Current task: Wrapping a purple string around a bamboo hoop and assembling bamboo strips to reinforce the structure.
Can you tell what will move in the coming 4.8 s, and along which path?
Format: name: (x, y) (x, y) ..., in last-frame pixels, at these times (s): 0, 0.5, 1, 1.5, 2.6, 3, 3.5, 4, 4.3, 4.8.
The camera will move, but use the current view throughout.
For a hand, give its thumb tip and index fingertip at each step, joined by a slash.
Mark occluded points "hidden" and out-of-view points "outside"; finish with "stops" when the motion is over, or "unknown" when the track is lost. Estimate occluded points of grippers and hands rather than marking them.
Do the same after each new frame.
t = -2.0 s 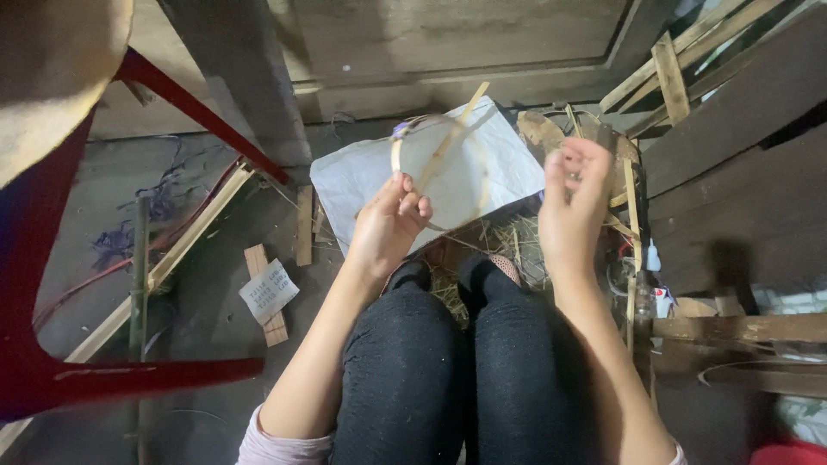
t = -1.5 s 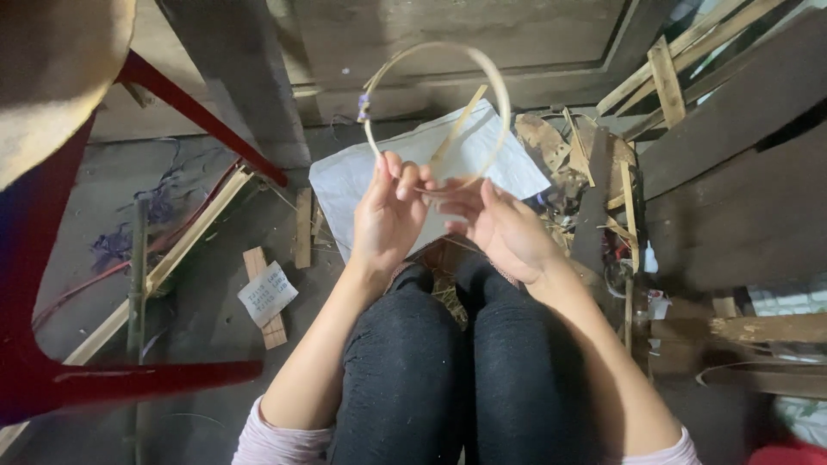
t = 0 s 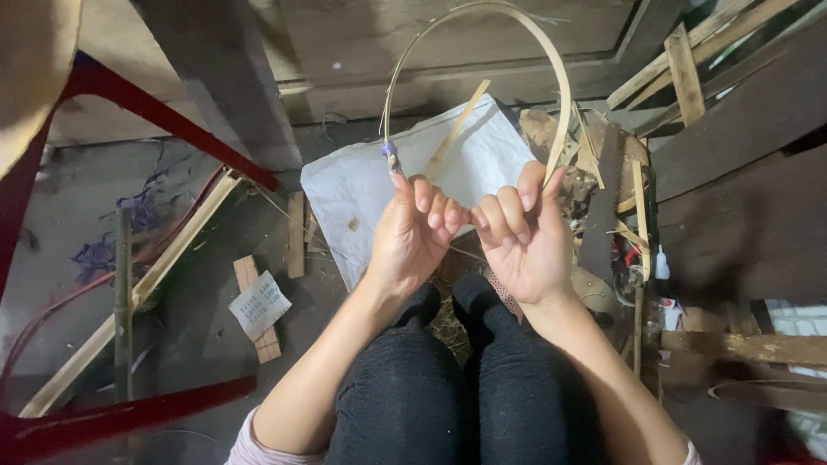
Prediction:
bamboo hoop with purple string: (477, 114) (497, 138) (486, 153) (489, 161) (451, 169) (470, 185) (462, 224) (467, 225) (467, 229) (469, 233)
left hand: (387, 175)/(420, 209) (389, 183)/(431, 152) (414, 195)/(427, 180) (416, 197)/(425, 194) (367, 184)/(386, 199) (342, 184)/(346, 161) (450, 193)/(438, 220) (462, 213)/(462, 245) stops
right hand: (566, 170)/(534, 204) (596, 172)/(565, 209) (594, 177)/(547, 196) (588, 182)/(555, 214) (559, 180)/(512, 172) (536, 194)/(512, 174) (505, 199)/(496, 179) (466, 208)/(480, 231) (472, 204)/(474, 230) (473, 203)/(470, 231)

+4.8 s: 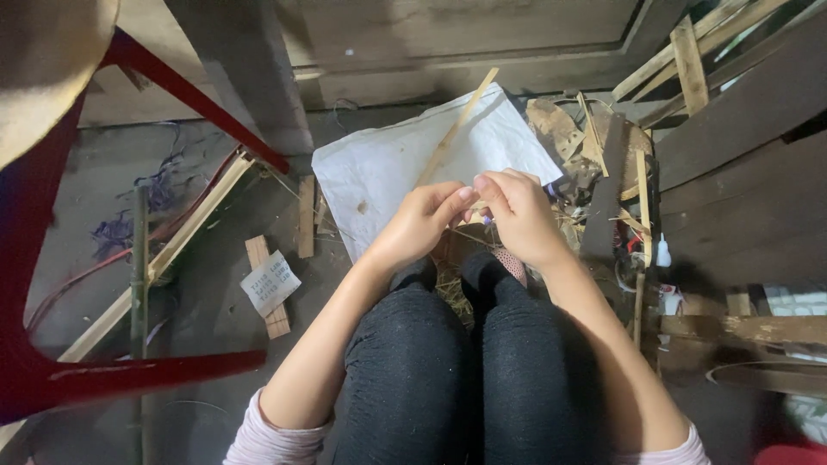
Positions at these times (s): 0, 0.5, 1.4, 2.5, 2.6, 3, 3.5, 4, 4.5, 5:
bamboo hoop with purple string: (472, 205) (468, 215) (481, 195) (463, 210) (463, 211) (463, 212) (463, 213) (460, 215) (444, 162) (469, 159)
left hand: (468, 191)/(468, 223) (464, 191)/(464, 220) (403, 164)/(428, 193) (403, 168)/(396, 205) (403, 168)/(395, 205) (402, 170)/(393, 208) (378, 167)/(392, 207) (370, 168)/(388, 208) (367, 160)/(379, 186) (417, 183)/(416, 173)
right hand: (476, 175)/(473, 205) (470, 171)/(468, 191) (565, 152)/(538, 183) (530, 168)/(532, 205) (530, 168)/(532, 205) (530, 170)/(532, 205) (530, 171)/(533, 205) (529, 175)/(533, 206) (568, 150)/(514, 158) (543, 166)/(527, 154)

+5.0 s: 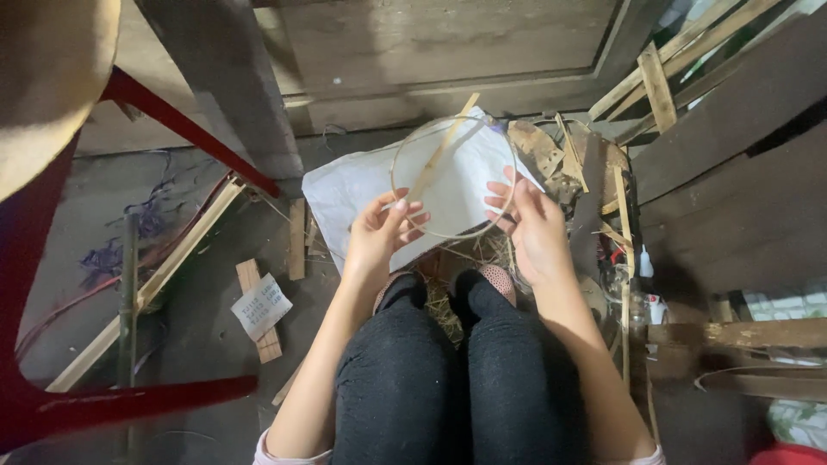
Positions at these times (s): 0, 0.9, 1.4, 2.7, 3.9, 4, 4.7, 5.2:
bamboo hoop with purple string: (454, 177) (448, 185) (444, 193) (450, 204) (437, 172) (444, 179) (445, 188) (449, 223)
left hand: (404, 201)/(404, 192) (387, 195)/(373, 183) (381, 196)/(385, 202) (394, 205)/(396, 206) (401, 205)/(397, 206) (394, 197)/(387, 199) (385, 198)/(392, 204) (414, 218)/(398, 182)
right hand: (523, 182)/(508, 171) (499, 203)/(502, 176) (504, 193)/(496, 177) (509, 188)/(497, 192) (492, 201)/(483, 193) (498, 199)/(490, 191) (500, 198)/(497, 188) (497, 202)/(485, 191)

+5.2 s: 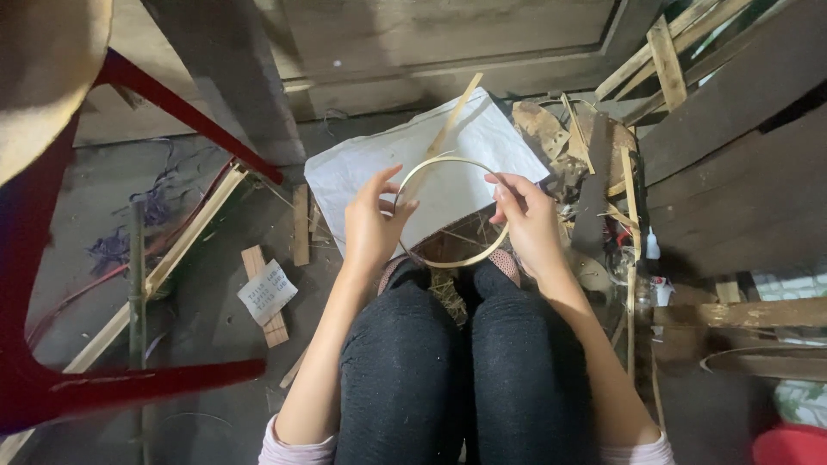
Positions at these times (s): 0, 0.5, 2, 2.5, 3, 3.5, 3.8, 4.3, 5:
bamboo hoop with purple string: (451, 211) (456, 217) (473, 220) (468, 221) (480, 179) (464, 162) (466, 161) (457, 161) (382, 163)
left hand: (415, 205)/(398, 169) (408, 199)/(429, 163) (412, 198)/(449, 166) (412, 190)/(450, 165) (427, 198)/(429, 190) (412, 192)/(417, 186) (417, 197)/(424, 182) (410, 201)/(412, 196) (363, 199)/(352, 189)
right hand: (499, 189)/(487, 177) (505, 187)/(491, 180) (522, 177)/(509, 172) (519, 183)/(504, 179) (548, 174)/(535, 164) (533, 174)/(511, 167) (524, 180)/(504, 173) (519, 180)/(497, 169) (529, 192)/(509, 190)

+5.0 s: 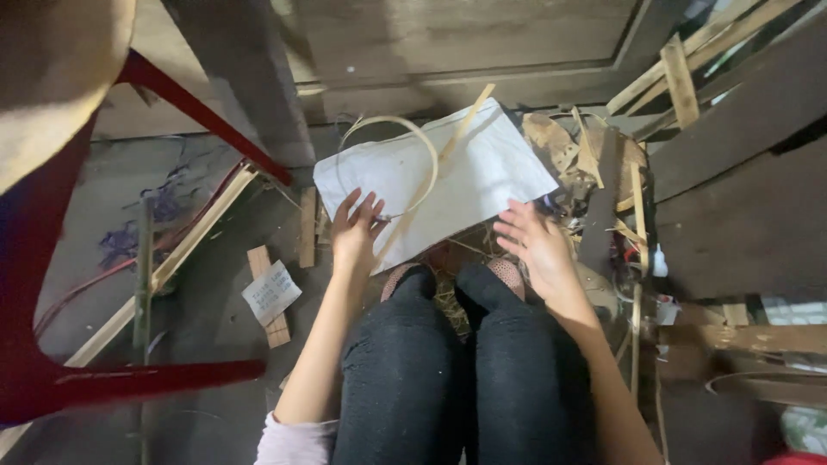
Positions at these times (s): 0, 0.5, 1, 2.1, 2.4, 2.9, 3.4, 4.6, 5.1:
bamboo hoop with purple string: (386, 168) (356, 188) (390, 171) (383, 177) (405, 162) (458, 190) (467, 179) (529, 111) (463, 189)
long flat bamboo strip: (407, 220) (407, 220) (407, 220) (357, 141) (344, 157) (203, 111) (240, 129) (204, 320) outside
left hand: (367, 204)/(355, 194) (338, 216)/(348, 214) (366, 228)/(357, 226) (376, 261)/(374, 266) (363, 267)/(362, 270) (310, 198)/(309, 195) (326, 168)/(321, 168) (360, 257)/(358, 254) (321, 275)/(322, 266)
right hand: (532, 201)/(512, 199) (481, 258)/(470, 257) (474, 274)/(466, 277) (410, 189)/(420, 196) (430, 184)/(427, 189) (485, 215)/(487, 220) (500, 207)/(501, 212) (586, 153)/(590, 154) (511, 195)/(510, 193)

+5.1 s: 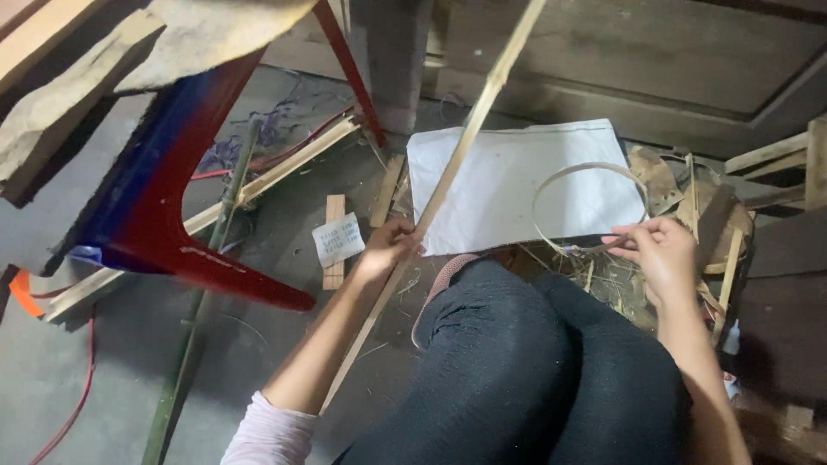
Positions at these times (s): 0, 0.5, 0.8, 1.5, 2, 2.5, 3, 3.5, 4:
bamboo hoop with purple string: (589, 209) (592, 210) (605, 219) (544, 199) (568, 167) (651, 154) (589, 200) (417, 243) (417, 243)
long flat bamboo strip: (435, 201) (442, 105) (455, 57) (493, 52) (497, 77) (502, 136) (488, 133) (488, 156) (571, 197)
left hand: (416, 243)/(417, 235) (440, 108)/(441, 107) (453, 34)/(466, 37) (491, 56)/(490, 63) (491, 69)/(517, 78) (489, 141)/(503, 158) (479, 158)/(482, 157) (478, 194)/(471, 186) (534, 231)/(525, 217)
right hand: (634, 231)/(633, 230) (632, 236)/(633, 235) (644, 247)/(642, 247) (573, 217)/(567, 216) (601, 198)/(602, 204) (679, 206)/(679, 219) (615, 228)/(612, 229) (552, 201)/(548, 194) (626, 191)/(620, 180)

